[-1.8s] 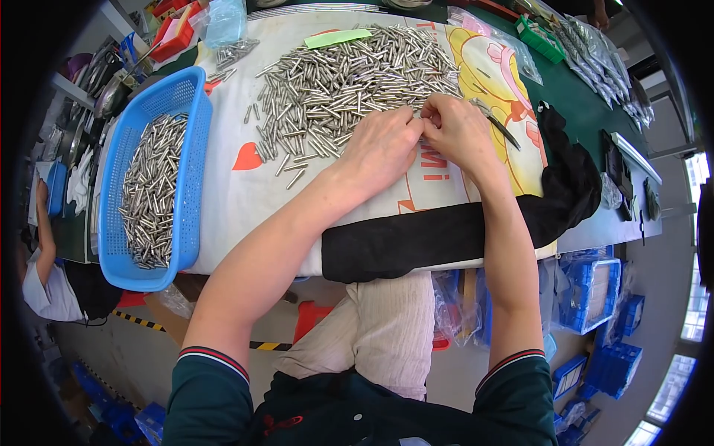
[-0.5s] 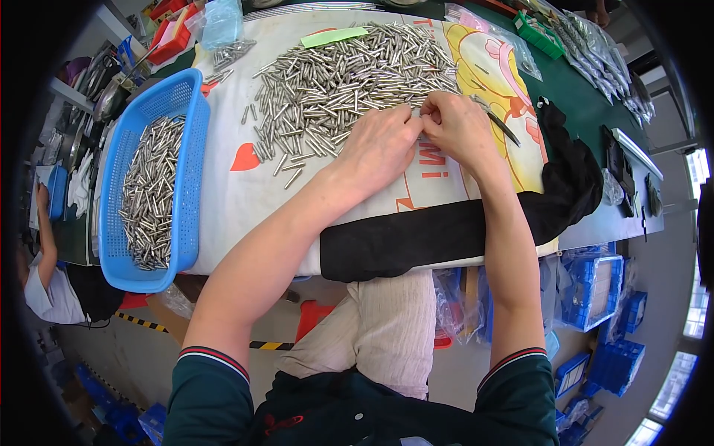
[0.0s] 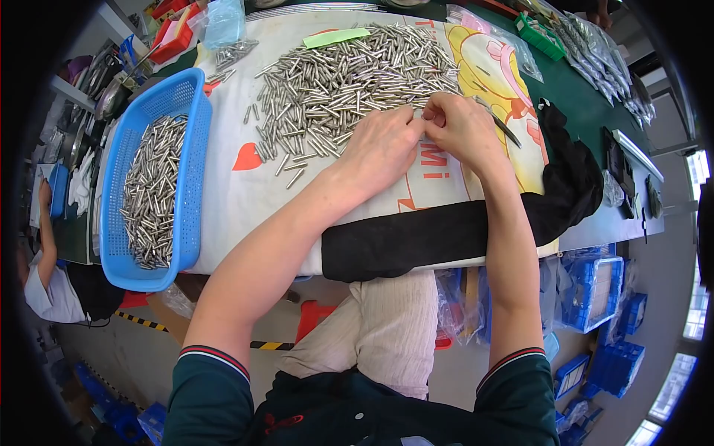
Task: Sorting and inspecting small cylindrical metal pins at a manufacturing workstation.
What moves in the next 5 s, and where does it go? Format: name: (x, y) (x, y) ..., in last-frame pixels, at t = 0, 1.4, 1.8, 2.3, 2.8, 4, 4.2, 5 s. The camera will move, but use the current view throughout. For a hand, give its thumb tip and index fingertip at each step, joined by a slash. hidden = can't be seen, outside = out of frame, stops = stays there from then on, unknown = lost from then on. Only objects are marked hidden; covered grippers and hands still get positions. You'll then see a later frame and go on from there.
right hand: (428, 124)/(432, 119) (428, 126)/(429, 117) (426, 121)/(429, 115) (434, 118)/(436, 116) (449, 106)/(452, 107) (434, 130)/(441, 128) (431, 131)/(439, 129) (430, 138)/(436, 136)

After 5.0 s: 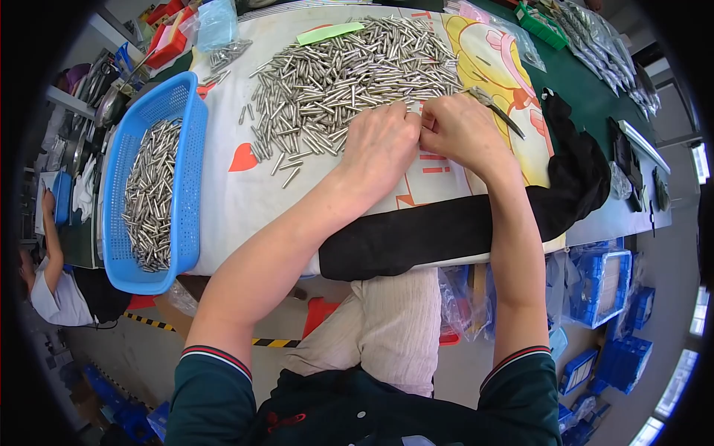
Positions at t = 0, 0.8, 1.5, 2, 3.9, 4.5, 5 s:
left hand: (402, 134)/(399, 132) (411, 136)/(405, 132) (420, 143)/(408, 132) (423, 144)/(411, 130) unknown

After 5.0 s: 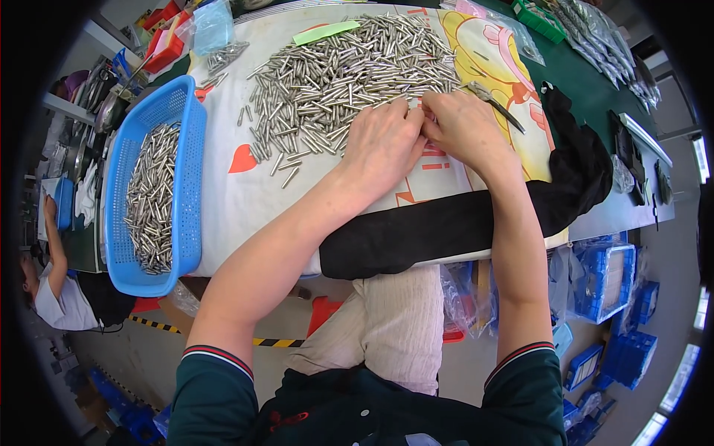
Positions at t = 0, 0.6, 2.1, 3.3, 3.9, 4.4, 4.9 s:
left hand: (416, 137)/(409, 126) (411, 136)/(405, 130) (415, 136)/(410, 128) (408, 135)/(403, 133) (408, 136)/(404, 135) (403, 133)/(401, 130) (400, 137)/(400, 130)
right hand: (425, 118)/(434, 118) (429, 123)/(435, 121) (438, 130)/(444, 124) (432, 136)/(440, 124) (448, 129)/(449, 125) (449, 130)/(446, 123) (429, 129)/(429, 123)

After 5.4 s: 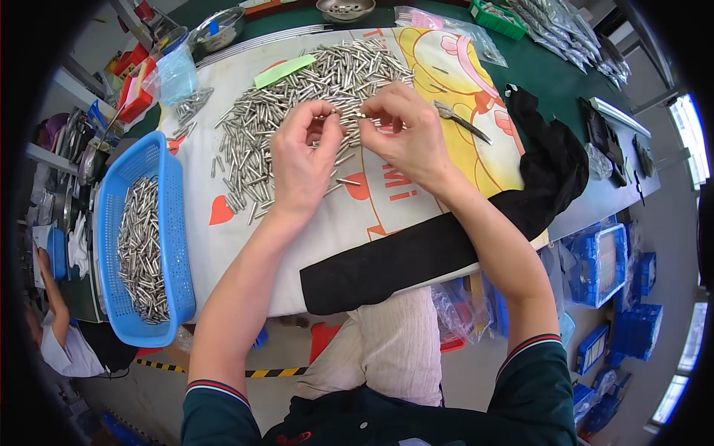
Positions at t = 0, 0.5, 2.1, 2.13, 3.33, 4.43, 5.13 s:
small bunch of metal pins: (348, 116) (362, 120) (360, 131) (360, 131) (368, 150) (373, 155) (375, 150)
left hand: (335, 119)/(333, 114) (353, 127)/(351, 116) (347, 125)/(357, 124) (347, 125)/(357, 124) (355, 137)/(376, 138) (359, 146)/(377, 150) (362, 137)/(375, 135)
right hand: (362, 123)/(365, 115) (365, 128)/(367, 120) (359, 132)/(367, 131) (359, 133)/(367, 130) (358, 133)/(366, 137) (362, 140)/(367, 145) (359, 127)/(364, 132)

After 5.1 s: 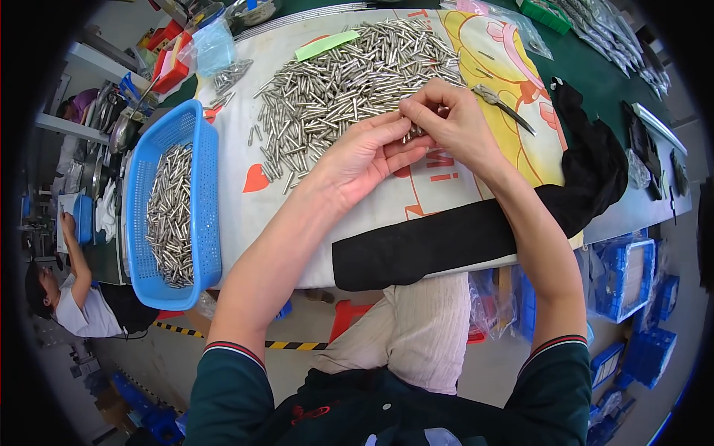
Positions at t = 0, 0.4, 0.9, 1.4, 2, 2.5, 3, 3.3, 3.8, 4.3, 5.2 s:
small bunch of metal pins: (414, 130) (401, 120) (395, 109) (393, 110) (403, 123) (395, 116) (388, 112) stops
left hand: (401, 116)/(415, 115) (384, 110)/(400, 106) (387, 105)/(408, 108) (389, 106)/(412, 116) (400, 116)/(417, 121) (385, 106)/(395, 99) (395, 115)/(403, 99) (395, 113)/(403, 104) stops
right hand: (399, 105)/(403, 111) (390, 136)/(395, 111) (395, 119)/(392, 105) (394, 110)/(389, 105) (397, 112)/(391, 110) (397, 112)/(393, 111) (401, 109)/(400, 112) (403, 110)/(405, 104) (399, 111)/(404, 101) (399, 108)/(406, 102) (398, 106)/(410, 102)

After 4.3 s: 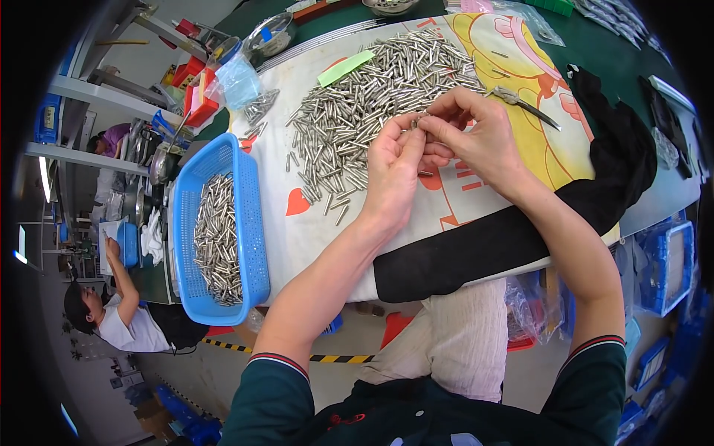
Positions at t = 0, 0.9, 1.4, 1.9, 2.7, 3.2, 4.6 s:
small bunch of metal pins: (416, 123) (416, 125) (416, 131) (416, 134) (418, 135) (422, 139) (423, 142)
left hand: (415, 126)/(426, 121) (416, 126)/(428, 120) (426, 128)/(430, 120) (427, 129)/(432, 124) (428, 131)/(434, 128) (440, 142)/(441, 133) (444, 147)/(447, 136)

